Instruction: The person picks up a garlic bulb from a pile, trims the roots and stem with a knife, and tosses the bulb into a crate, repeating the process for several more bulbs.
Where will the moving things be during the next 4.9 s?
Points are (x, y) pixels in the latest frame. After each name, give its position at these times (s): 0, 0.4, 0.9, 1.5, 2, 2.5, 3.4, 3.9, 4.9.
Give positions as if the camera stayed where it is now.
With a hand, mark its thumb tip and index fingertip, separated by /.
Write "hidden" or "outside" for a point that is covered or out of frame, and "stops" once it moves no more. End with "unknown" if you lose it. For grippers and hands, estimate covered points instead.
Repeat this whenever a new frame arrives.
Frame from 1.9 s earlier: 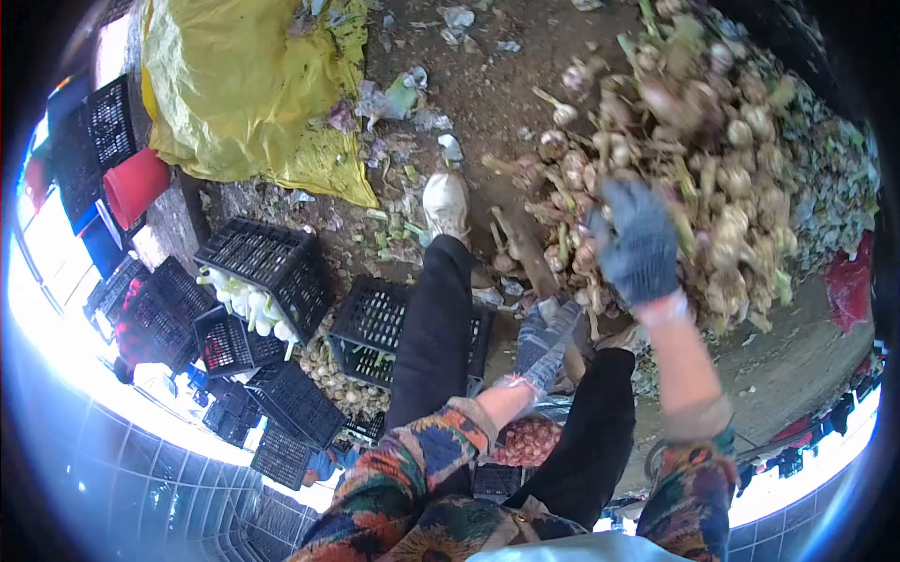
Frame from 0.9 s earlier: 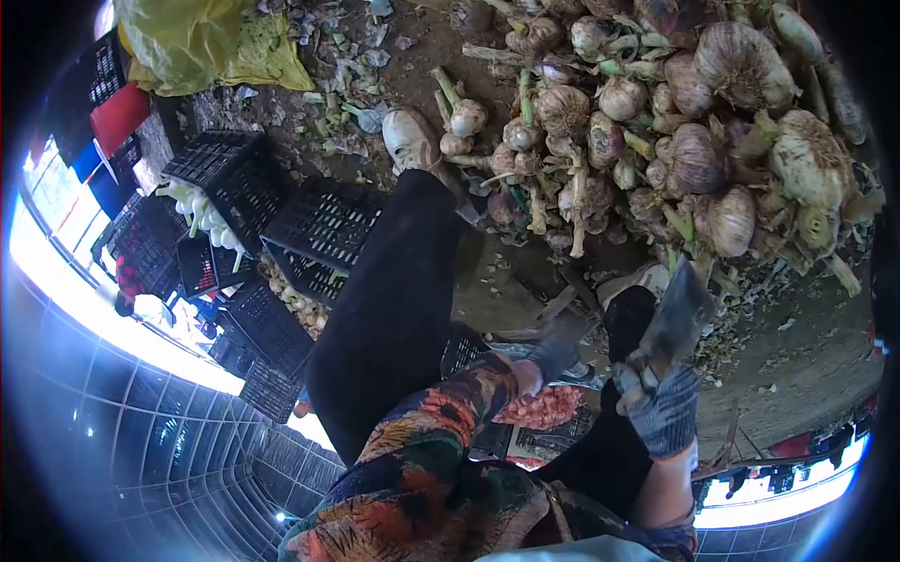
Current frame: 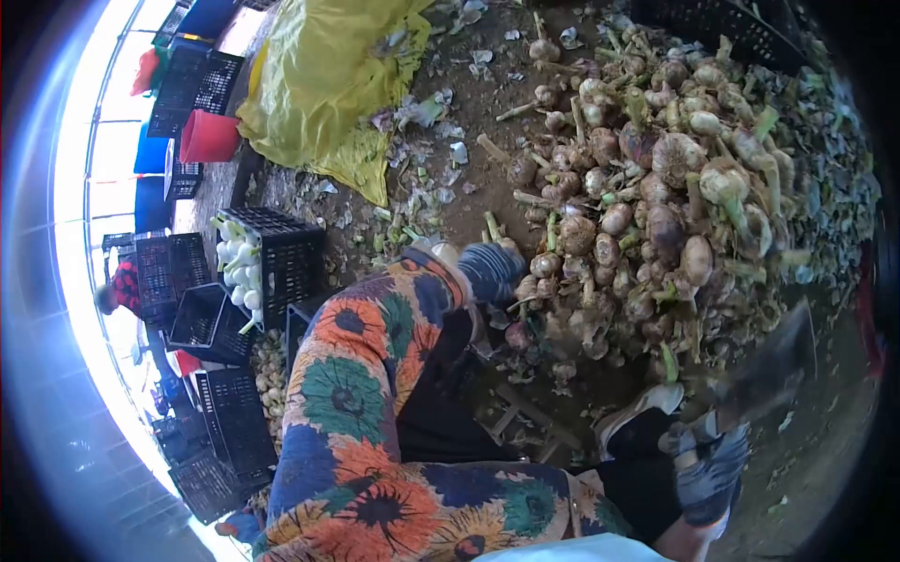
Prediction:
cleaver knife: (766, 372) (615, 391) (627, 343) (639, 379) (487, 464) (503, 418) (608, 353) (527, 395) (575, 370)
garlic bulb: (510, 245) (508, 252) (512, 260) (580, 256) (575, 334) (574, 319) (547, 323) (509, 217) (369, 171)
left hand: (512, 289)/(511, 275) (486, 255)/(510, 228) (492, 270)/(506, 238) (568, 370)/(569, 284) (511, 451)/(537, 432) (522, 403)/(542, 376) (511, 413)/(520, 368) (475, 320)/(467, 288) (508, 252)/(498, 238)
right hand: (676, 434)/(697, 406) (592, 461)/(610, 438) (604, 424)/(619, 408) (617, 449)/(645, 431) (530, 506)/(548, 498) (545, 460)/(563, 444) (588, 407)/(601, 397) (494, 438)/(488, 435) (542, 416)/(536, 418)

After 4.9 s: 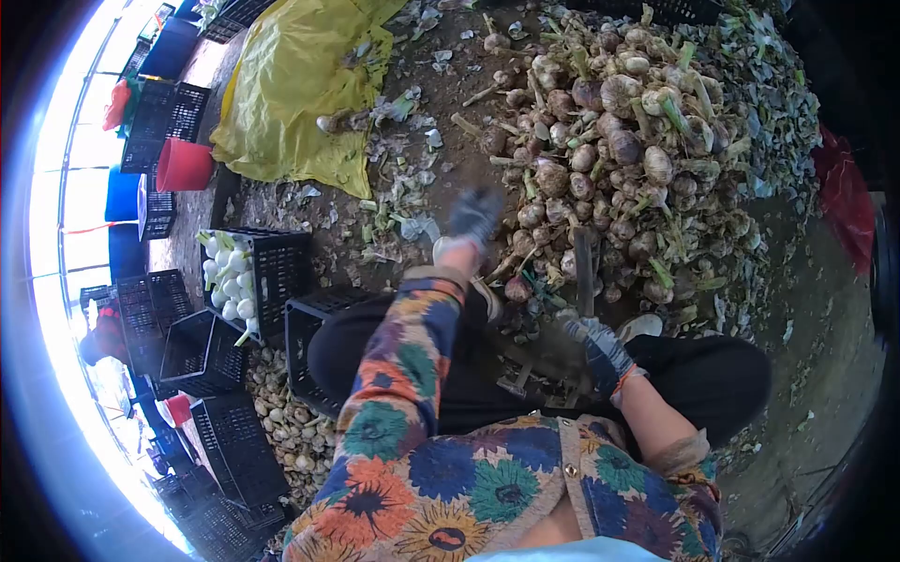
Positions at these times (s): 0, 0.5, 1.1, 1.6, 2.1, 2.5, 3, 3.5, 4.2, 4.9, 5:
cleaver knife: (584, 270) (578, 266) (571, 279) (534, 324) (529, 318) (545, 314) (570, 279) (562, 270) (578, 263) (571, 257) (571, 247)
garlic bulb: hidden hidden (550, 227) (552, 266) (558, 271) (563, 275) (479, 191) (522, 219) (334, 86) stops
garlic bulb: (486, 231) (486, 231) (486, 231) (486, 231) (486, 231) (486, 231) (486, 231) (486, 231) (486, 231) (506, 196) (517, 189)
left hand: (497, 196)/(486, 190) (545, 267)/(518, 233) (563, 285)/(548, 217) (531, 290)/(556, 266) (538, 292)/(551, 262) (557, 320)/(562, 270) (479, 220)/(478, 204) (516, 239)/(517, 233) (463, 193)/(438, 197) (517, 208)/(492, 193) (539, 201)/(512, 176)
right hand: (567, 321)/(561, 330) (560, 319)/(561, 331) (595, 327)/(605, 311) (583, 362)/(592, 339) (580, 358)/(591, 338) (591, 331)/(603, 318) (544, 347)/(543, 356) (537, 327)/(531, 328) (558, 318)/(556, 325) (561, 309)/(565, 306) (575, 303)/(584, 291)

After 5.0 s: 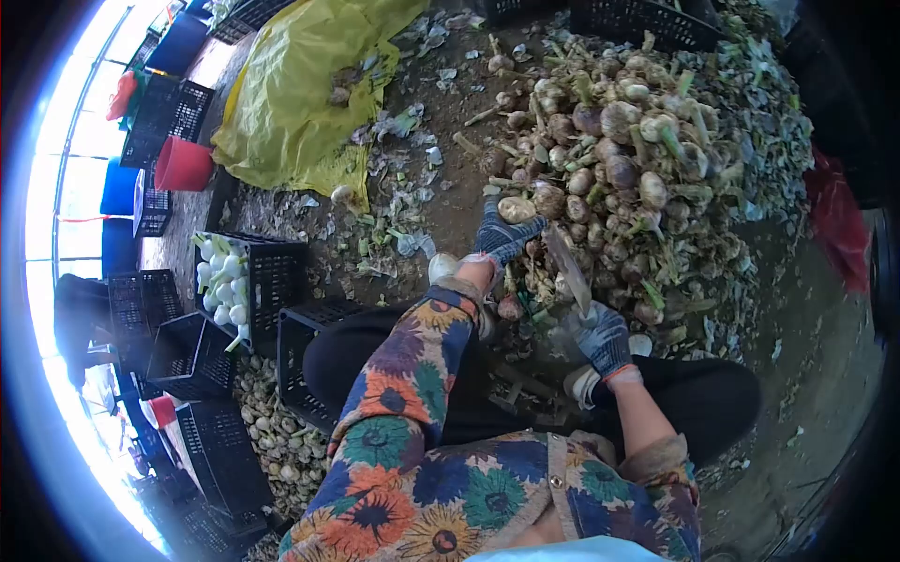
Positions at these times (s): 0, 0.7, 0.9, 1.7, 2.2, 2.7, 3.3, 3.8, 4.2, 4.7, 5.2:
cleaver knife: (567, 267) (528, 319) (534, 318) (560, 301) (575, 296) (583, 280) (591, 267) (534, 335) (536, 339) (552, 333) (549, 336)
garlic bulb: (516, 209) (550, 275) (549, 276) (494, 234) (432, 218) (342, 197) stops
garlic bulb: (510, 306) (510, 306) (510, 306) (510, 306) (510, 306) (521, 290) (536, 265) (547, 295) (546, 298) stops
left hand: (537, 222)/(512, 196) (535, 295)/(544, 263) (546, 289)/(546, 254) (511, 248)/(507, 237) (412, 188)/(422, 195) (505, 321)/(524, 306) (550, 292)/(532, 244) (523, 283)/(563, 280) (539, 300)/(558, 296) (545, 330)/(558, 297) (546, 355)/(552, 298)
right hand: (569, 321)/(578, 310) (577, 361)/(586, 338) (580, 356)/(590, 331) (542, 368)/(535, 363) (555, 338)/(548, 340) (557, 330)/(555, 338) (571, 321)/(578, 323) (580, 367)/(587, 351) (587, 367)/(594, 349) (598, 359)/(606, 341) (607, 351)/(612, 338)

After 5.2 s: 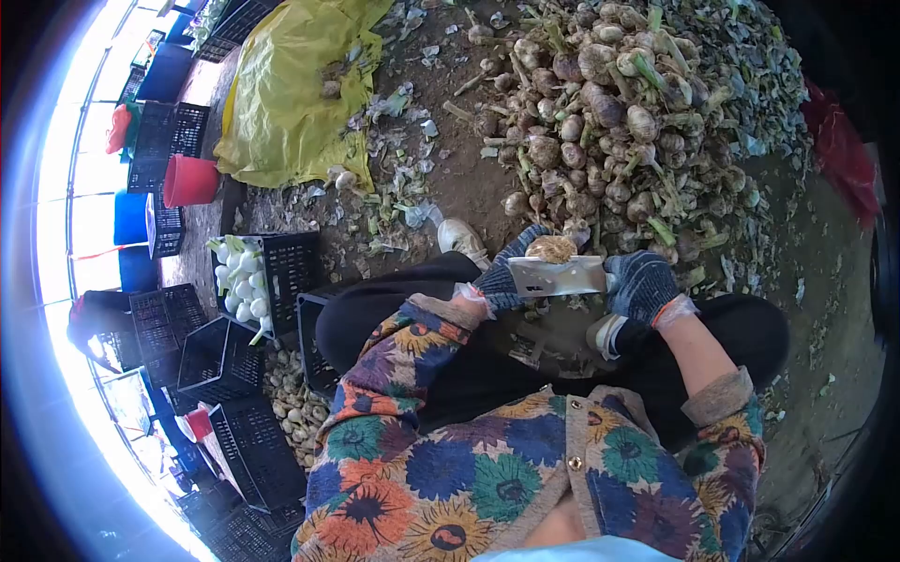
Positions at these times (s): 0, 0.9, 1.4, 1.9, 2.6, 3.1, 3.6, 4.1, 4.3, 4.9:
cleaver knife: (557, 277) (530, 259) (567, 239) (576, 223) (725, 178) (704, 176) (608, 220) (540, 290) (556, 293) (567, 276)
garlic bulb: (551, 250) (545, 236) (486, 186) (475, 195) (332, 87) stops
garlic bulb: hidden hidden hidden hidden (640, 116) (641, 162) (564, 249) (560, 251) (562, 258) (551, 252)
left hand: (554, 292)/(553, 235) (539, 261)/(544, 234) (492, 186)/(487, 171) (489, 181)/(488, 185) (649, 142)/(627, 129) (652, 189)/(629, 142) (580, 275)/(573, 218) (552, 260)/(560, 225) (561, 278)/(563, 229) (560, 298)/(548, 230)
right hand: (618, 286)/(621, 272) (582, 289)/(588, 277) (548, 299)/(548, 303) (559, 270)/(556, 275) (687, 227)/(675, 224) (673, 218)/(678, 204) (610, 279)/(618, 263) (596, 320)/(602, 294) (610, 315)/(615, 290) (616, 303)/(616, 279)

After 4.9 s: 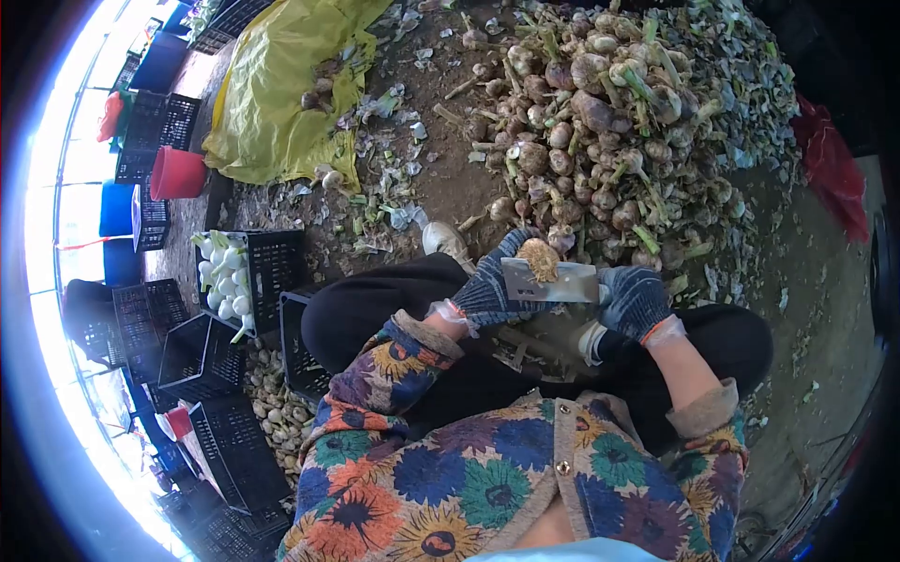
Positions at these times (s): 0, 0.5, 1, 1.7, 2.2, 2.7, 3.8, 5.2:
cleaver knife: (551, 281) (583, 224) (552, 252) (658, 167) (655, 196) (601, 213) (626, 206) (668, 218)
garlic bulb: (537, 257) (483, 203) (510, 210) (311, 157) stops
garlic bulb: hidden hidden hidden hidden (541, 199) (536, 199) (529, 210) (354, 93)
left hand: (544, 302)/(535, 235) (499, 211)/(486, 186) (521, 217)/(520, 202) (474, 172)/(473, 165) (566, 213)/(565, 199) (571, 217)/(563, 193) (547, 228)/(541, 201) (553, 235)/(541, 215)
right hand: (600, 308)/(600, 285) (567, 294)/(569, 299) (540, 313)/(525, 312) (652, 205)/(664, 214) (651, 218)/(655, 227) (597, 272)/(611, 262) (615, 268)/(622, 263) (628, 246)/(623, 249)

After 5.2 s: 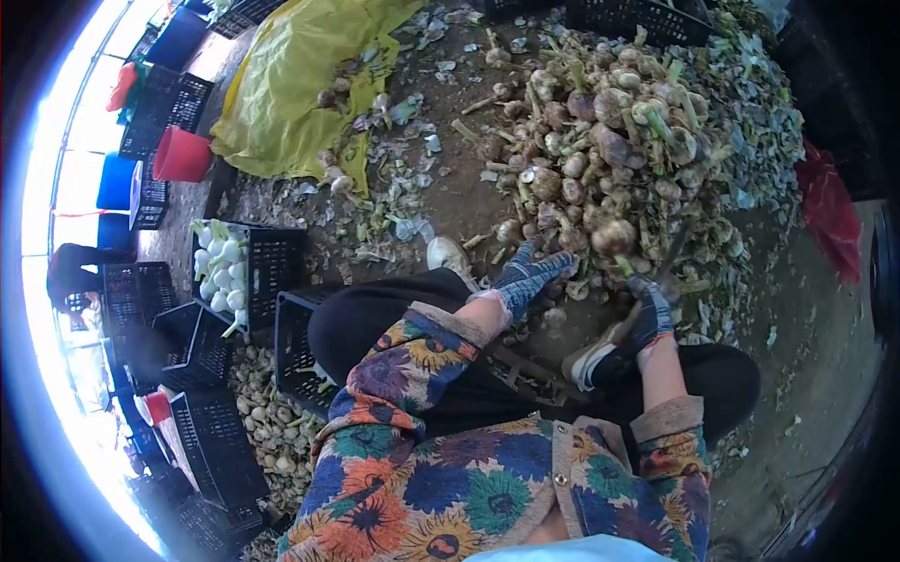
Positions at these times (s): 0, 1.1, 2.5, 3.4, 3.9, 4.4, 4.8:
cleaver knife: (672, 256) (554, 309) (631, 221) (553, 304) (579, 298) (604, 269) (584, 289)
garlic bulb: (613, 237) (566, 269) (566, 270) (561, 270) (559, 273) (562, 279) (508, 207)
left hand: (566, 265)/(554, 243) (558, 280)/(568, 252) (584, 318)/(564, 240) (562, 287)/(565, 248) (570, 319)/(565, 256) (579, 318)/(572, 260) (508, 205)/(520, 198)
right hand: (631, 279)/(626, 282) (604, 332)/(616, 315) (600, 279)/(595, 273) (595, 345)/(608, 324) (617, 323)/(625, 307) (628, 310)/(641, 301) (560, 344)/(554, 354)

